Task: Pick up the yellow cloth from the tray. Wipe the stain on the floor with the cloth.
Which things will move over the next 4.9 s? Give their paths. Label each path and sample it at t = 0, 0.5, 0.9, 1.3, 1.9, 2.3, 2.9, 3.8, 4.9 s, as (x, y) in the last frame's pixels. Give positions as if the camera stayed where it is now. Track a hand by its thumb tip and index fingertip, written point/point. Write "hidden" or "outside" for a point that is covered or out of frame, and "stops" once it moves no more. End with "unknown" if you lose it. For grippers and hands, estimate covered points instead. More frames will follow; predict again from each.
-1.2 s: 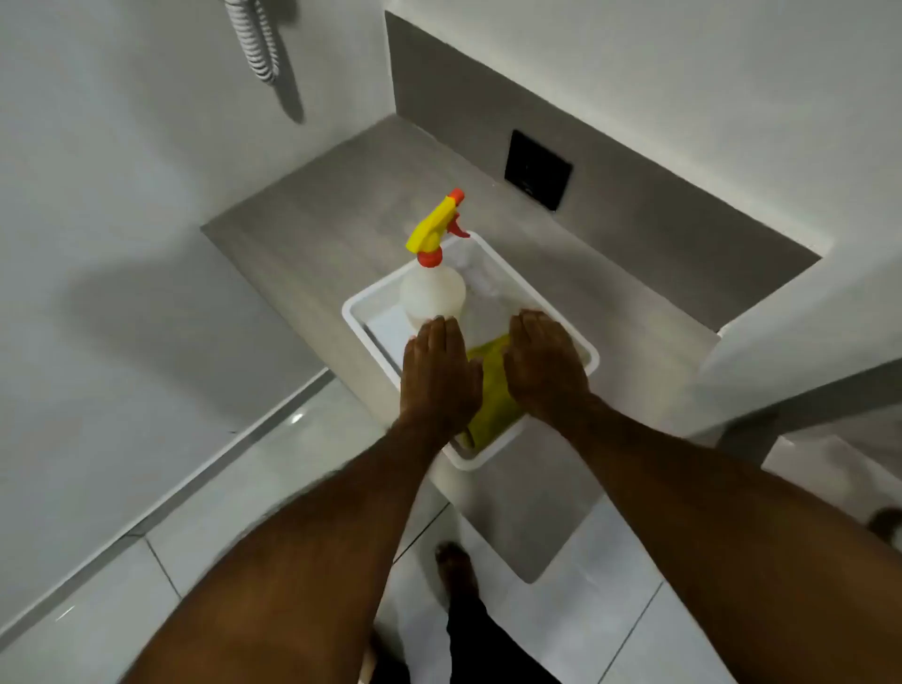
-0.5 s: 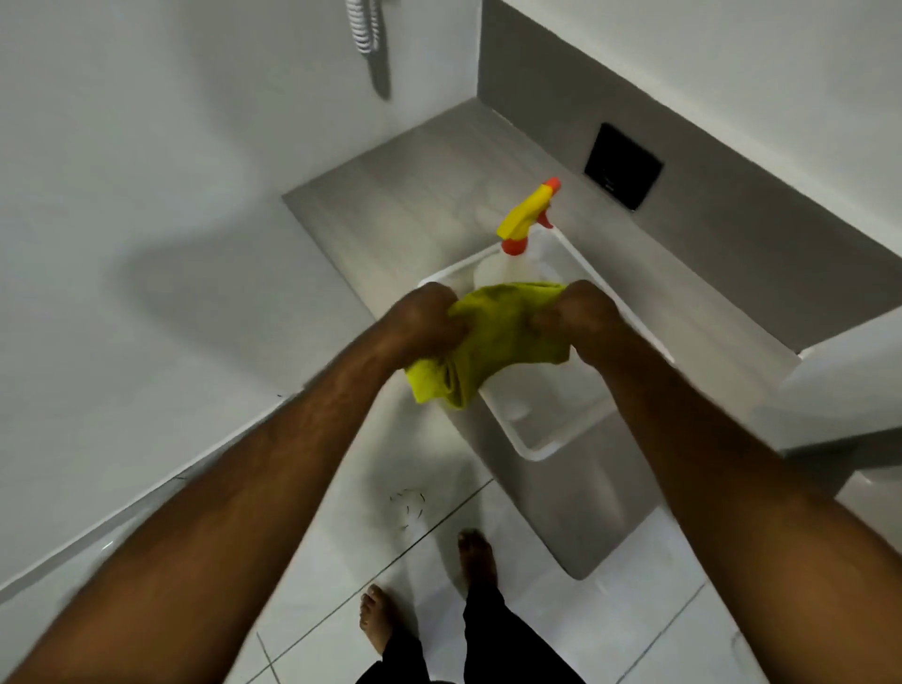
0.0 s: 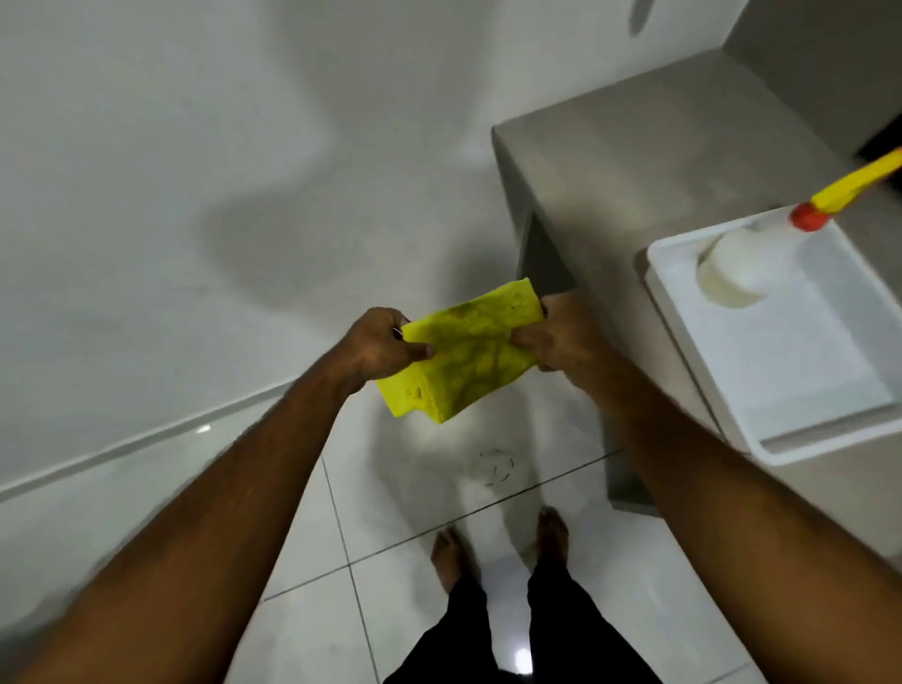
yellow cloth: (465, 350) (482, 457) (498, 486) (498, 482) (507, 463) (482, 471) (481, 484) (478, 484) (503, 492)
left hand: (436, 353)/(414, 345) (459, 454)/(454, 449) (474, 489)/(473, 489) (444, 498)/(427, 454) (457, 501)/(431, 453) stops
right hand: (511, 337)/(521, 334) (514, 453)/(516, 448) (519, 480)/(524, 473) (499, 463)/(519, 459) (489, 458)/(493, 436) (465, 466)/(464, 445) (467, 482)/(465, 461) (464, 480)/(459, 463) (492, 501)/(477, 488)

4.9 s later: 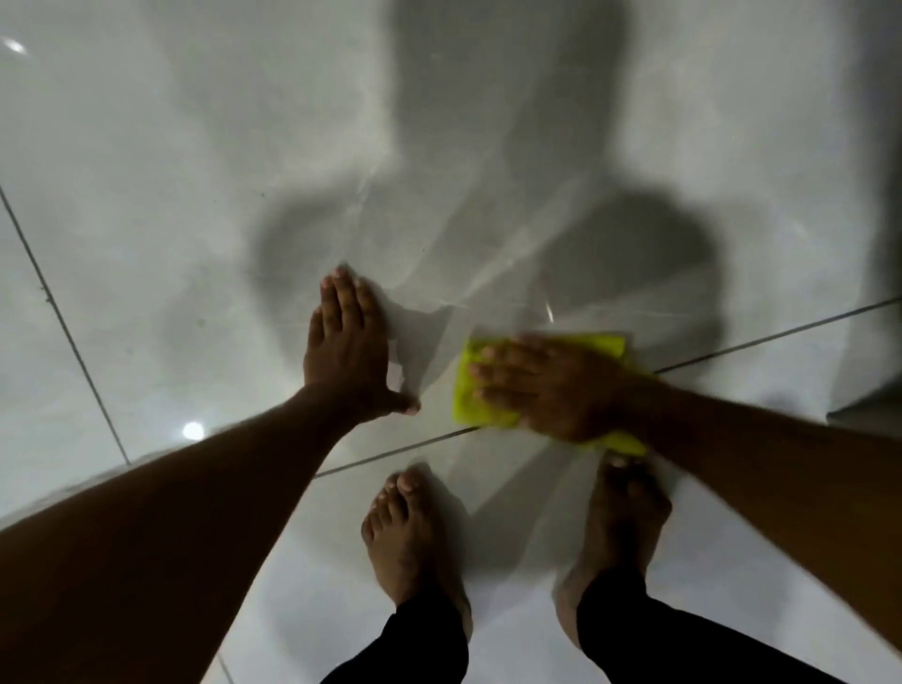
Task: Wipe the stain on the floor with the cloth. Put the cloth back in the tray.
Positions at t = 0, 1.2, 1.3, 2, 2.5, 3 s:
yellow cloth: (550, 388) (534, 351) (534, 317) hidden hidden hidden
left hand: (425, 412)/(355, 276) (473, 342)/(462, 344) (445, 322)/(431, 326) unknown
right hand: (516, 404)/(480, 372) (570, 363)/(581, 359) (585, 337)/(597, 331) unknown

